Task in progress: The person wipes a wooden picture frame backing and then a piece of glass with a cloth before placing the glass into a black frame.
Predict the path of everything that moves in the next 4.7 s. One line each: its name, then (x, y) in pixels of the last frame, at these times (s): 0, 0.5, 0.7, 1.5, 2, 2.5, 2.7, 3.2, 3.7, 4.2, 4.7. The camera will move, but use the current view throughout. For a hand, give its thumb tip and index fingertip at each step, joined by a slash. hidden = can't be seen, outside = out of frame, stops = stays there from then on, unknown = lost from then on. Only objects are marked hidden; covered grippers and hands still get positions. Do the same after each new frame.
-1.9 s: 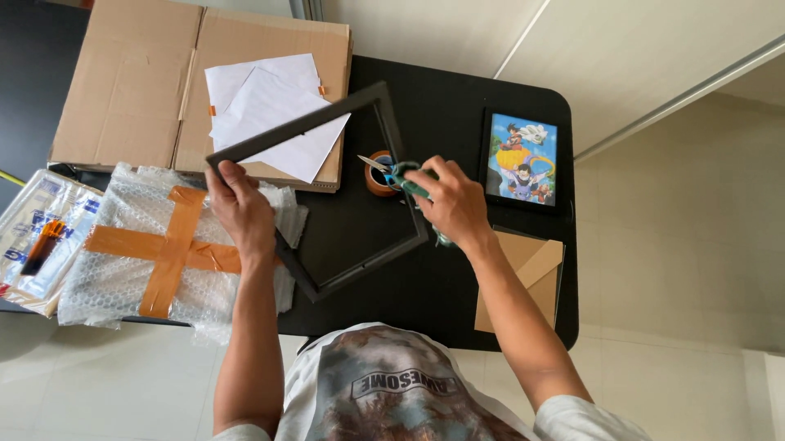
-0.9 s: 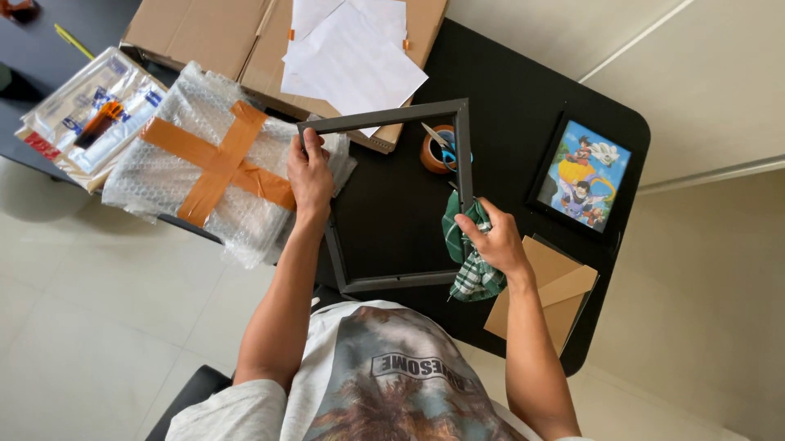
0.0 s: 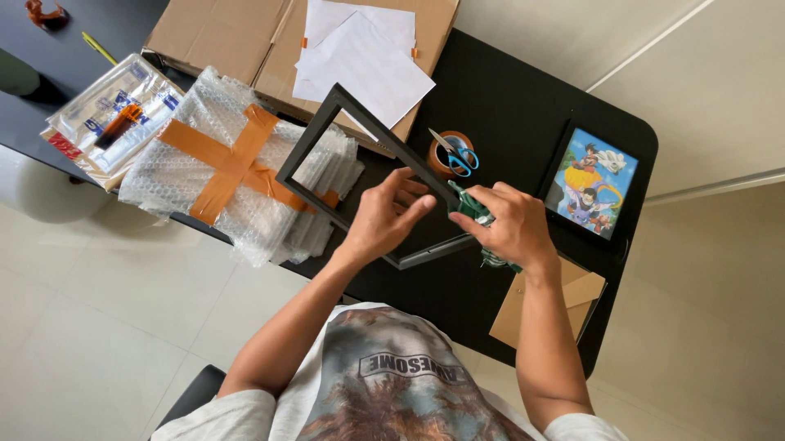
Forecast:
black picture frame: (374, 181) (351, 157) (406, 186) (413, 147) (386, 176) (435, 200) (424, 173) (437, 174) (418, 185) (427, 183) (442, 190)
green plaid cloth: (478, 218) (539, 211) (503, 223) (503, 213) (469, 237) (427, 143) (390, 188) (399, 199) (396, 211) (405, 210) (421, 194)
left hand: (435, 203)/(422, 172) (390, 138)/(392, 130) (419, 142)/(427, 140) (376, 110)/(413, 114) (370, 197)/(372, 187) (403, 266)/(403, 243) (396, 248)/(395, 220) (409, 264)/(404, 221) (338, 239)/(313, 230) (333, 236)/(307, 229) (412, 222)/(410, 209)
right hand: (454, 212)/(467, 207) (587, 210)/(589, 186) (533, 189)/(564, 161) (471, 218)/(491, 217) (453, 232)/(462, 225) (414, 123)/(430, 114) (371, 183)/(382, 173) (381, 174)/(399, 166) (380, 183)/(394, 180) (389, 182)/(402, 177) (415, 174)/(425, 169)

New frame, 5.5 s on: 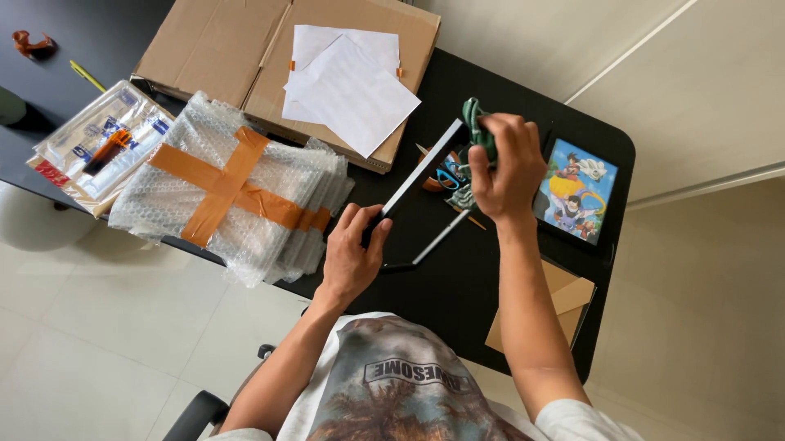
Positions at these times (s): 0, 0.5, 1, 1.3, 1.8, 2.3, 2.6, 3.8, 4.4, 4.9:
black picture frame: (423, 202) (424, 215) (418, 219) (409, 224) (399, 228) (398, 251) (417, 200) (406, 197) (413, 151) (439, 162)
green plaid cloth: (473, 149) (509, 208) (516, 204) (507, 219) (516, 245) (498, 272) (496, 266) (461, 273) (483, 234) (513, 261)
left hand: (387, 220)/(385, 211) (371, 214)/(371, 206) (366, 210)/(368, 201) (374, 216)/(379, 203) (357, 207)/(362, 199) (370, 186)/(375, 188) (339, 164)/(354, 168) (332, 198)/(345, 198) (361, 182)/(370, 178) (380, 185)/(387, 182)
right hand: (473, 149)/(478, 120) (475, 195)/(490, 184) (548, 165)/(545, 174) (492, 184)/(501, 184) (493, 217)/(490, 214) (477, 241)/(465, 232) (527, 217)/(506, 213) (466, 226)/(463, 236) (463, 222)/(473, 213) (523, 229)/(533, 226)

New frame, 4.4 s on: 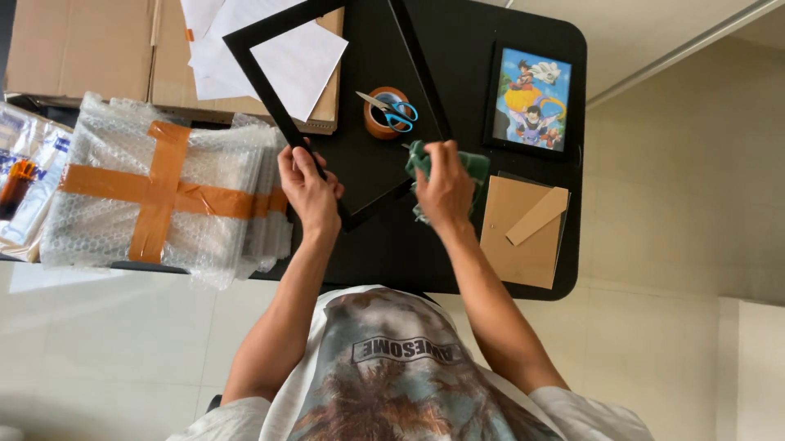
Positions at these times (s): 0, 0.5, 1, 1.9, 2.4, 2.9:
black picture frame: (343, 100) (376, 105) (376, 105) (441, 158) (403, 135) (359, 78)
green plaid cloth: (442, 172) (479, 191) (461, 176) (407, 117) (503, 118) (423, 200)
left hand: (296, 150)/(306, 143) (318, 148)/(326, 142) (313, 140)/(329, 137) (373, 165)/(377, 163) (338, 150)/(340, 147) (295, 125)/(305, 117)
right hand: (418, 164)/(426, 152) (482, 155)/(491, 149) (451, 154)/(454, 145) (401, 97)/(407, 75) (528, 78)/(530, 80) (420, 176)/(427, 169)

